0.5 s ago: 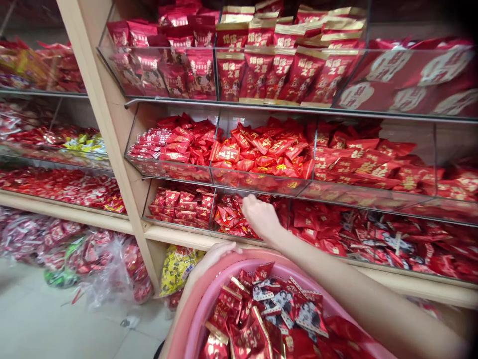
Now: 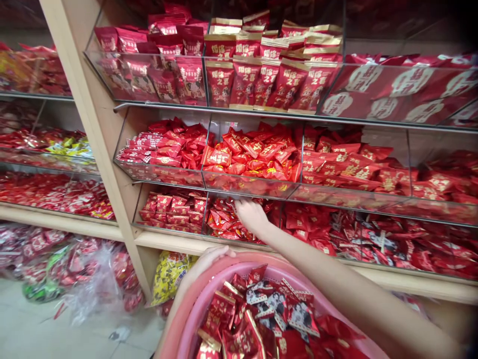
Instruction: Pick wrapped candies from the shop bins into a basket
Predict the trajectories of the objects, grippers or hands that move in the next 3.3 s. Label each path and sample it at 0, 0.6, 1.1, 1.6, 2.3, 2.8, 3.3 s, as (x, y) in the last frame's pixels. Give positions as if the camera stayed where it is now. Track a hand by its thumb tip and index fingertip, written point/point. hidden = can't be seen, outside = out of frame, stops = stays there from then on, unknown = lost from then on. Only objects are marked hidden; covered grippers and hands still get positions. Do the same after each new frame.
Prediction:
pink plastic basket of candies: (265, 324) (266, 326) (268, 331) (269, 334) (269, 342) (270, 346) (271, 352)
dark red candy with gold edges: hidden hidden hidden (265, 210) (235, 245) (238, 252) (237, 256)
left hand: (228, 248)/(233, 256) (228, 248)/(233, 257) (228, 250)/(233, 257) (230, 252)/(236, 255) (228, 257)/(231, 254) (227, 252)/(228, 249) (228, 253)/(223, 257)
right hand: (239, 209)/(236, 208) (251, 206)/(244, 198) (259, 208)/(257, 211) (264, 223)/(261, 229) (242, 246)/(248, 247) (243, 252)/(252, 254) (243, 247)/(249, 253)

